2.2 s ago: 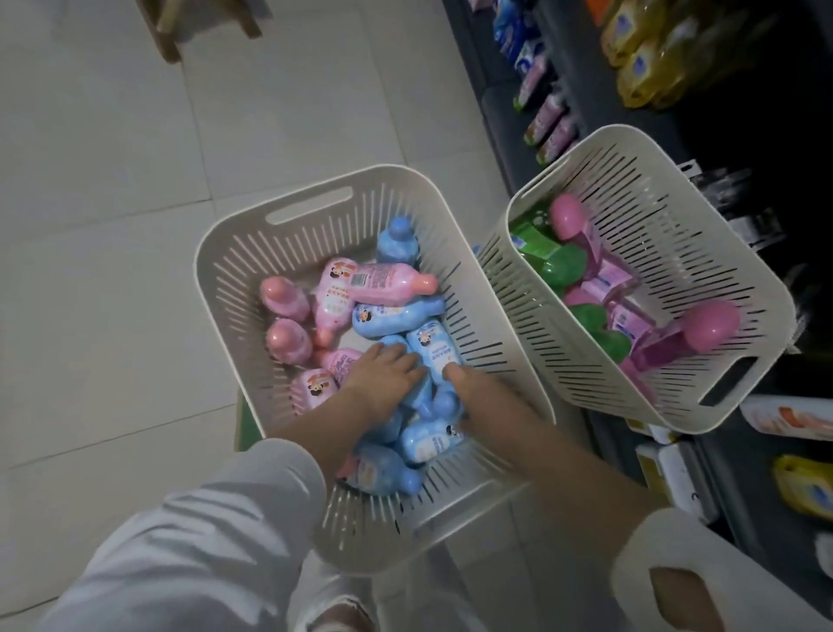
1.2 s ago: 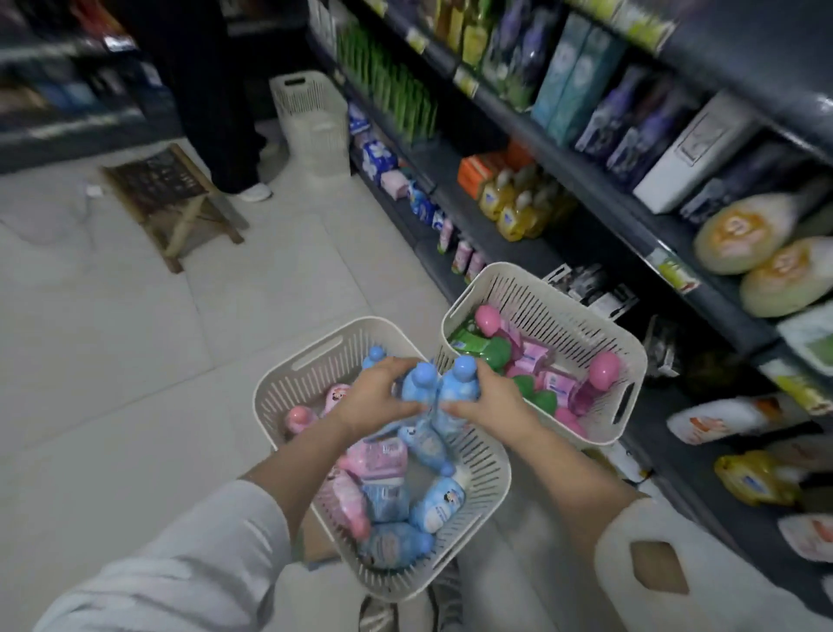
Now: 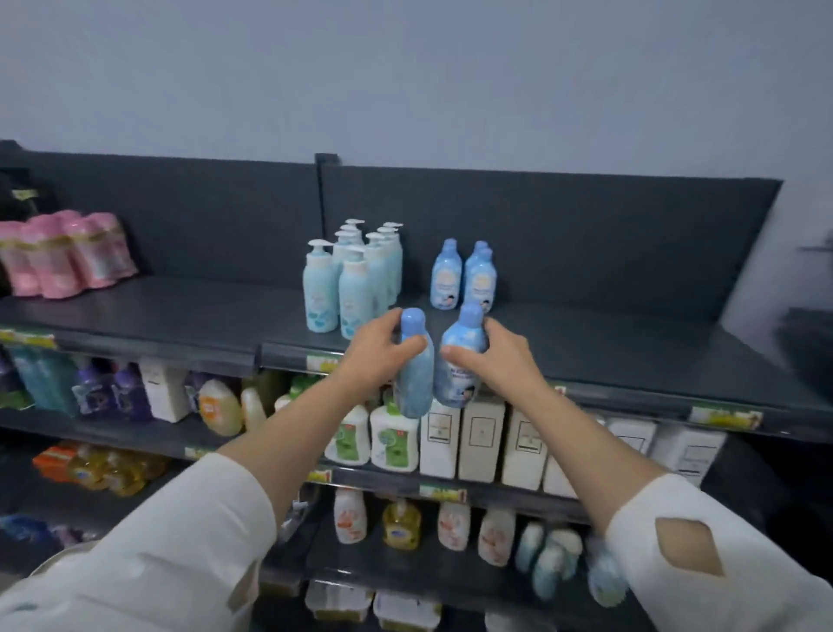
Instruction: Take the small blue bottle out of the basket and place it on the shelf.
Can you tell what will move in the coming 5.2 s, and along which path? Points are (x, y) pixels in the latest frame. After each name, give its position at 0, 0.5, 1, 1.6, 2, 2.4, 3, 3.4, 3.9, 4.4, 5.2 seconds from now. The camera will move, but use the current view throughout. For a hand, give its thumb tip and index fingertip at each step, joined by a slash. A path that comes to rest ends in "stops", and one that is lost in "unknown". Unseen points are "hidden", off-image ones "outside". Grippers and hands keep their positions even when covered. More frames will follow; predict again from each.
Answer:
small blue bottle: (414, 365) (433, 292) (445, 292) (443, 300) (441, 299) (442, 298) (444, 294) (447, 271) stops
small blue bottle: (459, 356) (484, 310) (485, 300) (482, 301) (481, 300) (483, 299) (482, 297) (484, 281) stops
left hand: (427, 334)/(419, 332) (440, 266)/(433, 268) (450, 264)/(446, 264) (459, 273)/(448, 265) (445, 273)/(451, 256) (444, 272)/(452, 255) (439, 280)/(448, 253) (403, 325)/(404, 304) outside/(7, 581) outside outside
right hand: (441, 346)/(461, 332) (469, 298)/(490, 292) (468, 285)/(490, 278) (468, 287)/(491, 279) (469, 287)/(489, 279) (471, 285)/(494, 279) (478, 292)/(509, 271) (453, 333)/(463, 310) (145, 514)/(157, 477) outside outside

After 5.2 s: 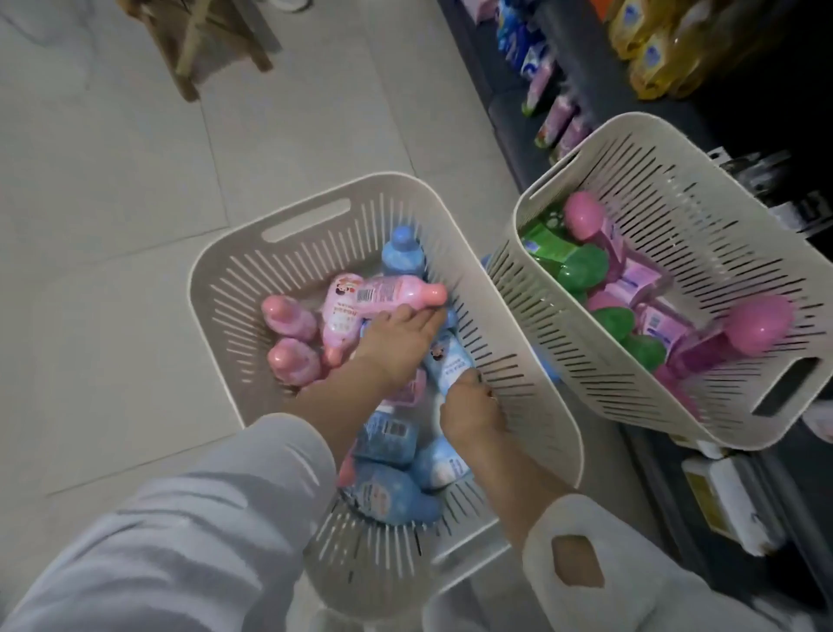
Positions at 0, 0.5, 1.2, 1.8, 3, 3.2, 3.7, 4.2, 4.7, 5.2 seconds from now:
small blue bottle: (440, 321) (376, 341) (459, 318) hidden hidden hidden hidden hidden hidden hidden
small blue bottle: (449, 361) (449, 371) (510, 348) hidden hidden hidden hidden hidden hidden hidden
left hand: (412, 346)/(440, 301) (426, 339)/(440, 322) (490, 272)/(502, 218) unknown
right hand: (449, 397)/(480, 370) (460, 400)/(472, 374) (595, 354)/(567, 322) unknown

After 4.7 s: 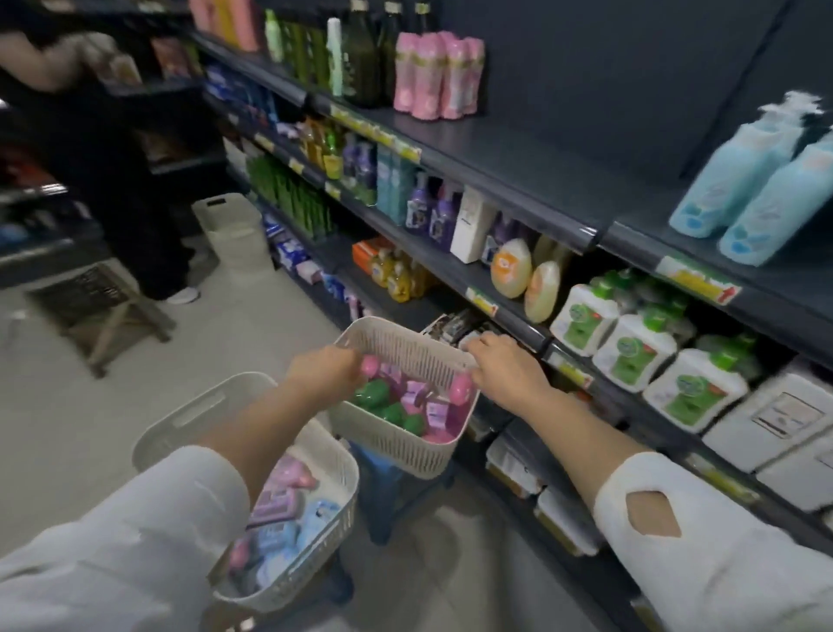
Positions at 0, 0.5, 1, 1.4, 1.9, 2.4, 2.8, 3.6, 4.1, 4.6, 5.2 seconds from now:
small blue bottle: hidden (267, 423) (267, 423) (272, 416) (273, 423) (269, 428) (243, 413) (416, 308) outside outside outside
small blue bottle: (316, 524) (316, 524) (316, 524) (307, 536) (313, 529) (306, 514) (274, 457) (464, 333) outside outside outside
left hand: (367, 369)/(355, 366) (218, 447)/(215, 441) (255, 431)/(259, 404) (276, 420)/(272, 408) (260, 426)/(262, 415) (259, 424)/(261, 414) (232, 403)/(239, 395) (412, 265)/(431, 259) outside outside outside
right hand: (468, 362)/(467, 347) (301, 422)/(298, 410) (306, 479)/(302, 480) (315, 521)/(315, 518) (321, 519)/(318, 516) (321, 507)/(318, 493) (283, 472)/(296, 445) (445, 335)/(477, 324) outside outside outside

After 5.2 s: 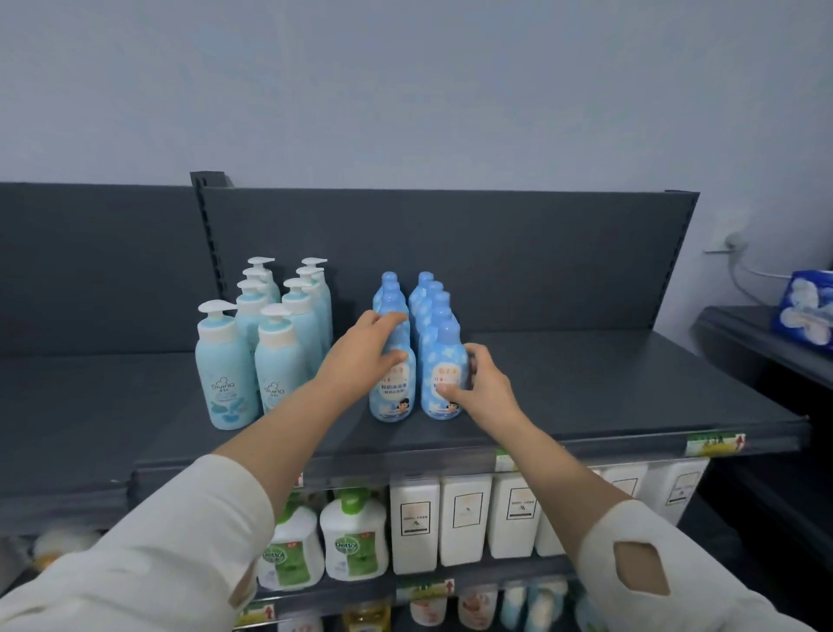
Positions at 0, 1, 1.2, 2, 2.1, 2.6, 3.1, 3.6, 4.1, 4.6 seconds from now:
small blue bottle: (393, 375) (391, 344) stops
small blue bottle: (445, 373) (440, 343) stops
left hand: (404, 348)/(405, 311) outside outside unknown
right hand: (438, 387)/(456, 351) outside/(291, 600) outside unknown

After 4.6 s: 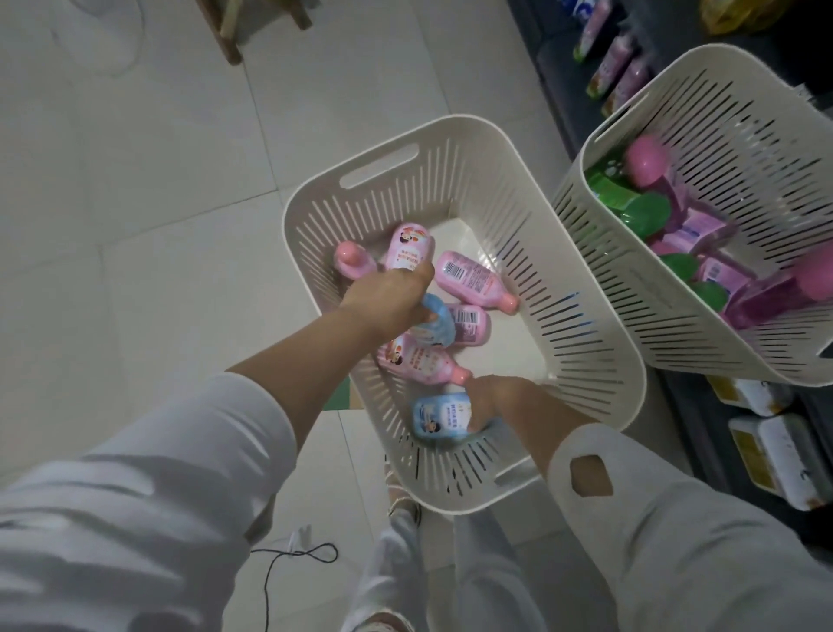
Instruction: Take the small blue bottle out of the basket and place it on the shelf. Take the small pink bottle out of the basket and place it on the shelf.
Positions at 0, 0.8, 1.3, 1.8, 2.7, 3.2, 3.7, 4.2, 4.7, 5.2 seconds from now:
small blue bottle: (433, 322) (505, 275) hidden hidden hidden hidden hidden hidden hidden hidden
small blue bottle: (445, 416) (529, 340) hidden hidden hidden hidden hidden hidden hidden hidden
left hand: (432, 310)/(418, 281) (530, 231)/(524, 184) unknown
right hand: (471, 433)/(472, 399) (547, 348)/(573, 315) unknown

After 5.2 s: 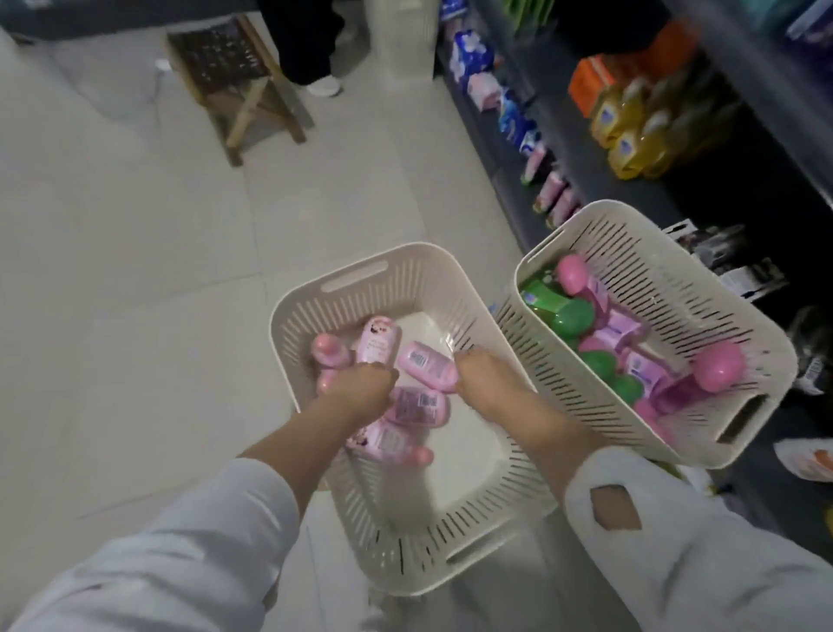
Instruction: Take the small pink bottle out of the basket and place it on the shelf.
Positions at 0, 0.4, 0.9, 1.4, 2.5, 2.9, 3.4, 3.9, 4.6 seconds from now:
small pink bottle: (416, 407) (423, 412) (399, 394) (407, 401) hidden hidden hidden hidden hidden
small pink bottle: (431, 366) (418, 361) (430, 365) (491, 413) hidden hidden hidden hidden hidden
left hand: (389, 393)/(391, 377) (407, 416)/(409, 389) (396, 399)/(392, 365) (401, 383)/(413, 364) unknown
right hand: (464, 374)/(460, 362) (433, 383)/(441, 341) (429, 376)/(439, 354) (510, 414)/(499, 381) unknown

